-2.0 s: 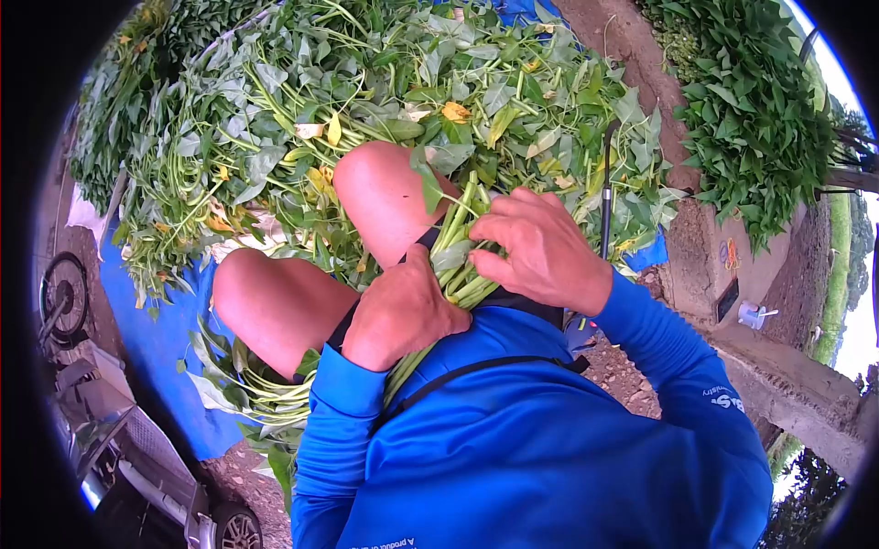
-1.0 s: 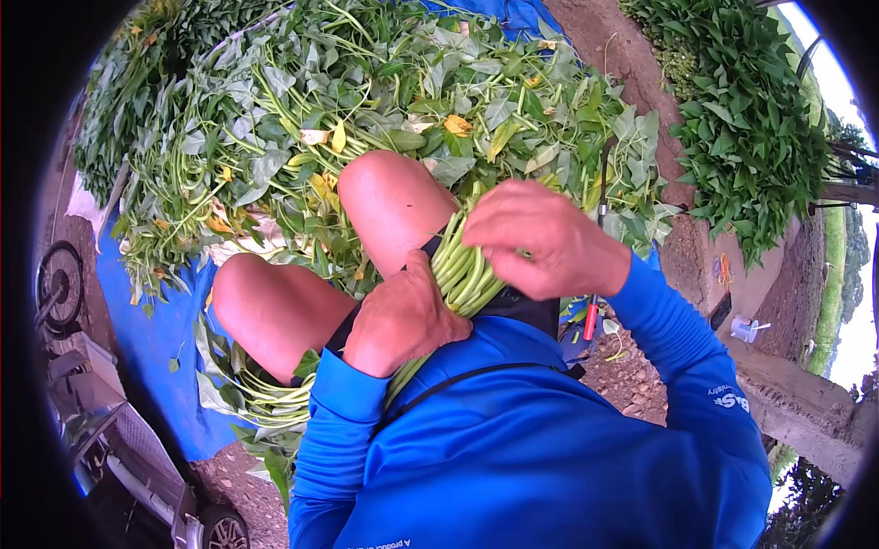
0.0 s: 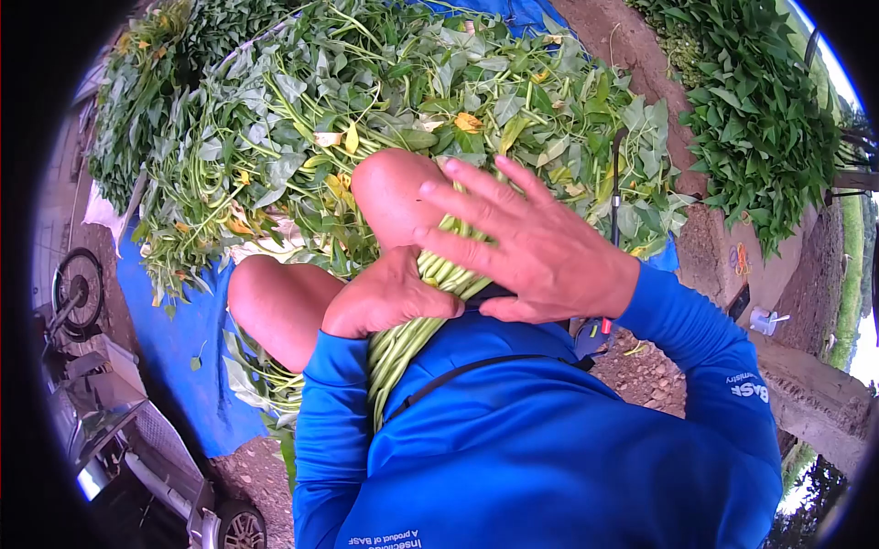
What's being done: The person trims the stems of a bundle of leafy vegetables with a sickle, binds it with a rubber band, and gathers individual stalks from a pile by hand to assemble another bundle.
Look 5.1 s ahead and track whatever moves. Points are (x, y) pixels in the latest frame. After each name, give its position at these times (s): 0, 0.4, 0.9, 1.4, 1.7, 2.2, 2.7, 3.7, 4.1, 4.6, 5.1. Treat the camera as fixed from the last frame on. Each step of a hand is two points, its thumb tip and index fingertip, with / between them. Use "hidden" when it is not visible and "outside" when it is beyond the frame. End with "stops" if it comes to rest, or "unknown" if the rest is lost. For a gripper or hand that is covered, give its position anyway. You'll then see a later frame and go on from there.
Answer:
bundle of leafy green stalks: (415, 324) (390, 310) (412, 298) (405, 288) (364, 277) (319, 279) (107, 438) (300, 347) (308, 330) (385, 292) (433, 269)
sickle with black and red handle: (615, 209) (615, 209) (615, 209) (615, 209) (615, 209) (615, 209) (615, 209) (615, 209) (615, 209) (615, 209) (623, 231)
left hand: (459, 307)/(464, 257) (418, 299)/(430, 249) (435, 306)/(446, 254) (404, 319)/(442, 273) (414, 283)/(398, 222) (395, 279)/(301, 154) unknown
right hand: (479, 262)/(460, 228) (425, 199)/(377, 174) (476, 226)/(476, 193) (408, 241)/(400, 125) (347, 170)/(367, 77) (270, 163)/(306, 50) (291, 179)/(263, 120) (291, 254)/(313, 255) (287, 239)/(314, 238) (358, 194)/(383, 121) (619, 225)/(628, 223)

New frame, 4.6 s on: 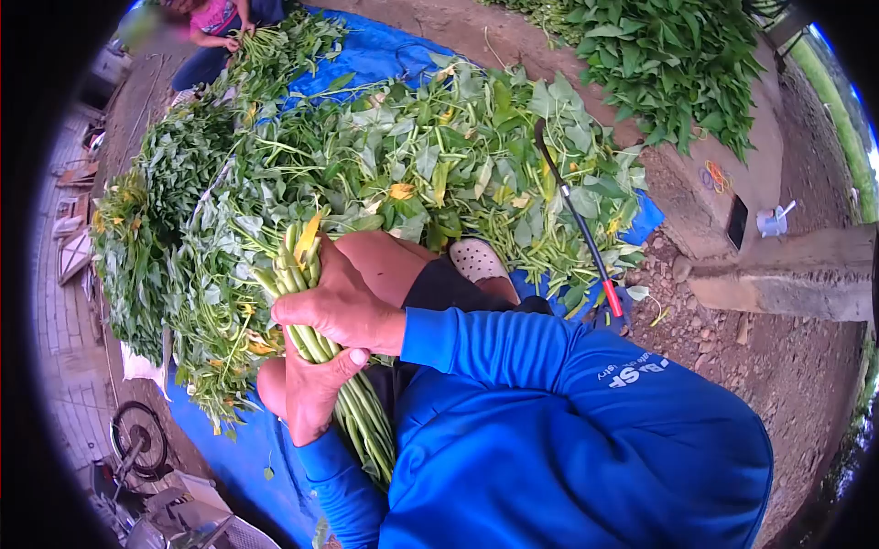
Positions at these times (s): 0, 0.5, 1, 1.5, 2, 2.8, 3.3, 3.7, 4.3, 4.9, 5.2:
bundle of leafy green stalks: (334, 368) (358, 341) (385, 313) (386, 311) (393, 323) (338, 359) (328, 377) (321, 370) (168, 541) (153, 542) (290, 478)
sickle with black and red handle: (571, 203) (580, 216) (594, 188) (514, 250) (501, 247) (441, 234) (574, 210) (577, 218) stops
left hand: (360, 349)/(325, 307) (382, 323)/(367, 296) (415, 291)/(396, 244) (418, 286)/(418, 262) (433, 298)/(430, 266) (313, 332)/(345, 290) (314, 351)/(334, 307) (333, 326)/(339, 277) (139, 483)/(107, 449) unknown
right hand: (281, 313)/(289, 250) (575, 212)/(583, 205) (595, 202)/(587, 202) (538, 263)/(540, 262) (523, 258)/(529, 248) (472, 244)/(459, 214) (568, 224)/(579, 210) (285, 299)/(263, 264) unknown

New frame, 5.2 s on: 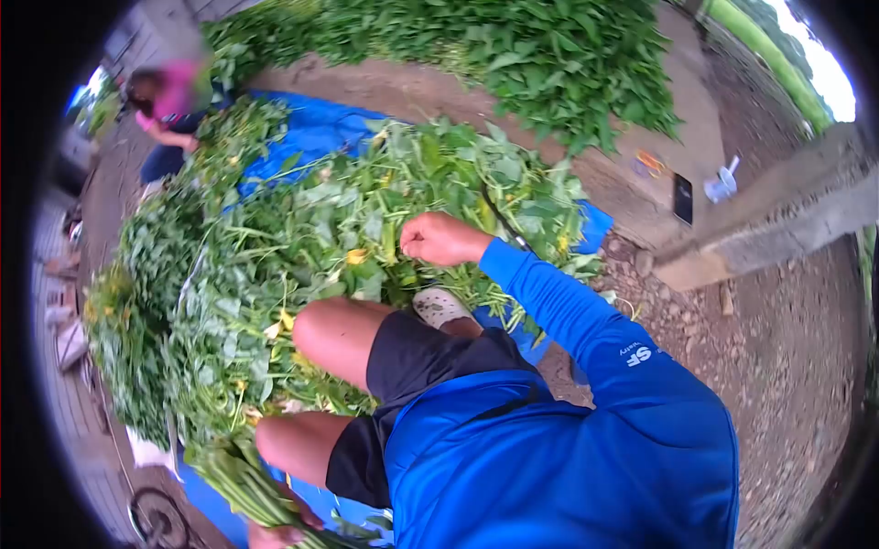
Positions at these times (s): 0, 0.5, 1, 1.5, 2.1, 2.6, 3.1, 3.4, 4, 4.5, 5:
bundle of leafy green stalks: (282, 511) (332, 404) (333, 410) (305, 432) (306, 433) (309, 431) (309, 429) (316, 423) stops
left hand: (287, 521)/(267, 472) (343, 408)/(342, 371) (336, 404)/(338, 370) (297, 430)/(304, 388) (293, 428)/(312, 390) (291, 422)/(321, 385) (296, 418)/(308, 383) (310, 419)/(322, 379) (298, 419)/(313, 380) (308, 419)/(324, 383) (300, 424)/(317, 384)
right hand: (415, 248)/(415, 246) (638, 168)/(638, 167) (653, 133)/(659, 132) (465, 205)/(451, 198) (290, 382)/(296, 389) (296, 379)/(304, 380) (295, 377)/(301, 375) (286, 336)/(296, 342) (302, 382)/(316, 386) (297, 379)/(312, 378) (310, 386)/(301, 386)

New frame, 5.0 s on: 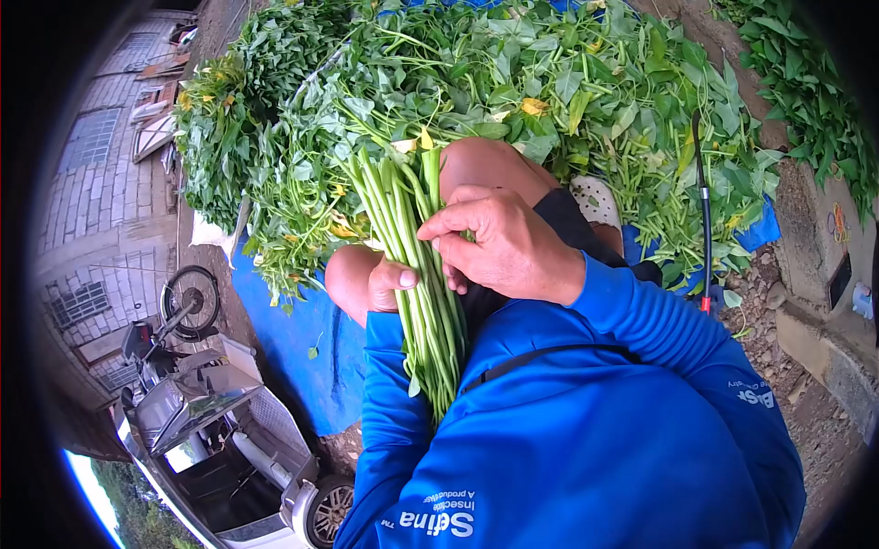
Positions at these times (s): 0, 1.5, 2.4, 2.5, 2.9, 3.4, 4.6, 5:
bundle of leafy green stalks: (427, 291) (480, 278) (518, 284) (522, 275) (522, 279) (493, 286) (484, 292) (484, 294)
blue rubber band: hidden hidden (470, 198) (477, 202) (523, 195) (533, 281) (515, 246) (514, 251)
left hand: (405, 279)/(446, 236) (519, 278)/(512, 244) (465, 192)/(459, 205) (490, 202)/(478, 212) (516, 190)/(507, 225) (514, 245)/(488, 261) (515, 314)/(493, 255) (517, 310)/(485, 262)
right hand: (446, 245)/(432, 238) (462, 223)/(471, 180) (511, 246)/(503, 191) (520, 239)/(520, 192) (614, 191)/(585, 172) (578, 337)/(561, 334) (551, 176)/(545, 169) (547, 210)/(544, 195)

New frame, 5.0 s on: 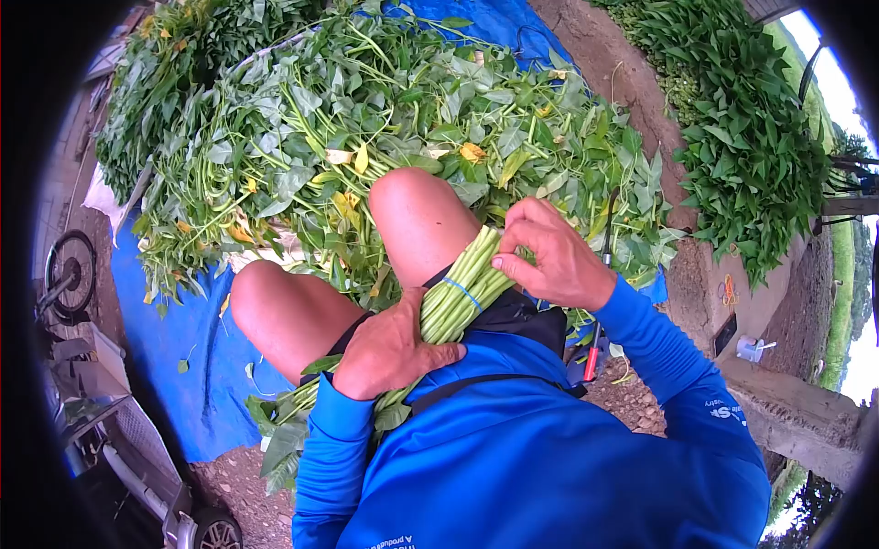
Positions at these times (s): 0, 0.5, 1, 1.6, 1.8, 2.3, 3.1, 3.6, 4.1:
bundle of leafy green stalks: (426, 332) (412, 334) outside hidden hidden hidden hidden (88, 116) hidden
left hand: (460, 351)/(422, 298) (456, 343)/(445, 296) (164, 513)/(214, 250) unknown
right hand: (506, 259)/(505, 244) (502, 230)/(501, 203) unknown

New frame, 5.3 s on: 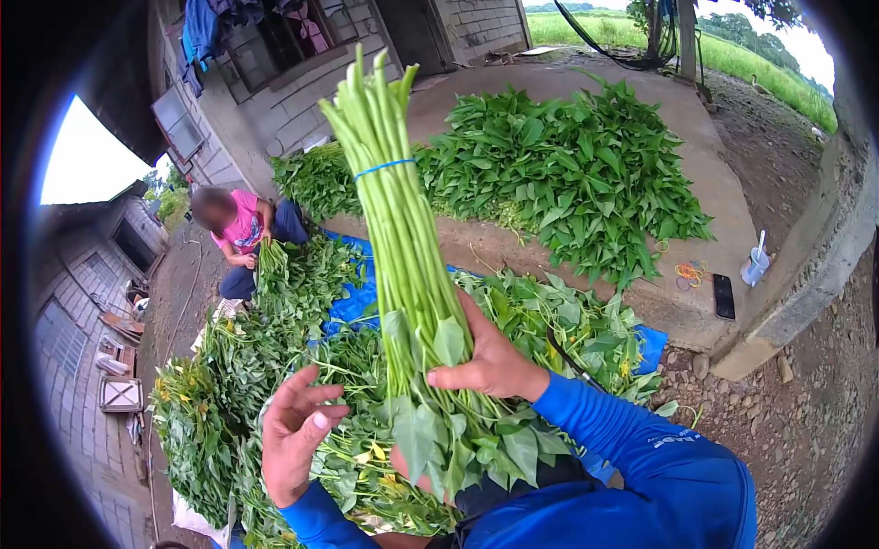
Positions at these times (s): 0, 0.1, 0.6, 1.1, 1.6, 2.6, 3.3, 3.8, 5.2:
bundle of leafy green stalks: (419, 295) (430, 303) (397, 134) hidden hidden hidden hidden hidden hidden
blue rubber band: (385, 166) (403, 187) hidden hidden hidden hidden hidden hidden hidden
single leafy green stalk: hidden hidden hidden hidden (355, 460) (345, 455) (321, 491) (319, 489) (255, 500)
left hand: (327, 416)/(314, 370) (341, 417)/(332, 396) (323, 472)/(322, 471) (243, 478)/(242, 473) (250, 501)/(254, 500) (277, 502)/(280, 502) (323, 484)/(328, 484) (311, 480)/(318, 482) (267, 510)/(277, 511)
right hand: (433, 380)/(430, 279) (437, 366)/(440, 282) (403, 109)/(427, 110) (466, 260)/(466, 259) (377, 462)/(379, 459) (357, 453)/(357, 454) (375, 497)/(381, 496) (380, 500)/(387, 504) (348, 452)/(348, 443)

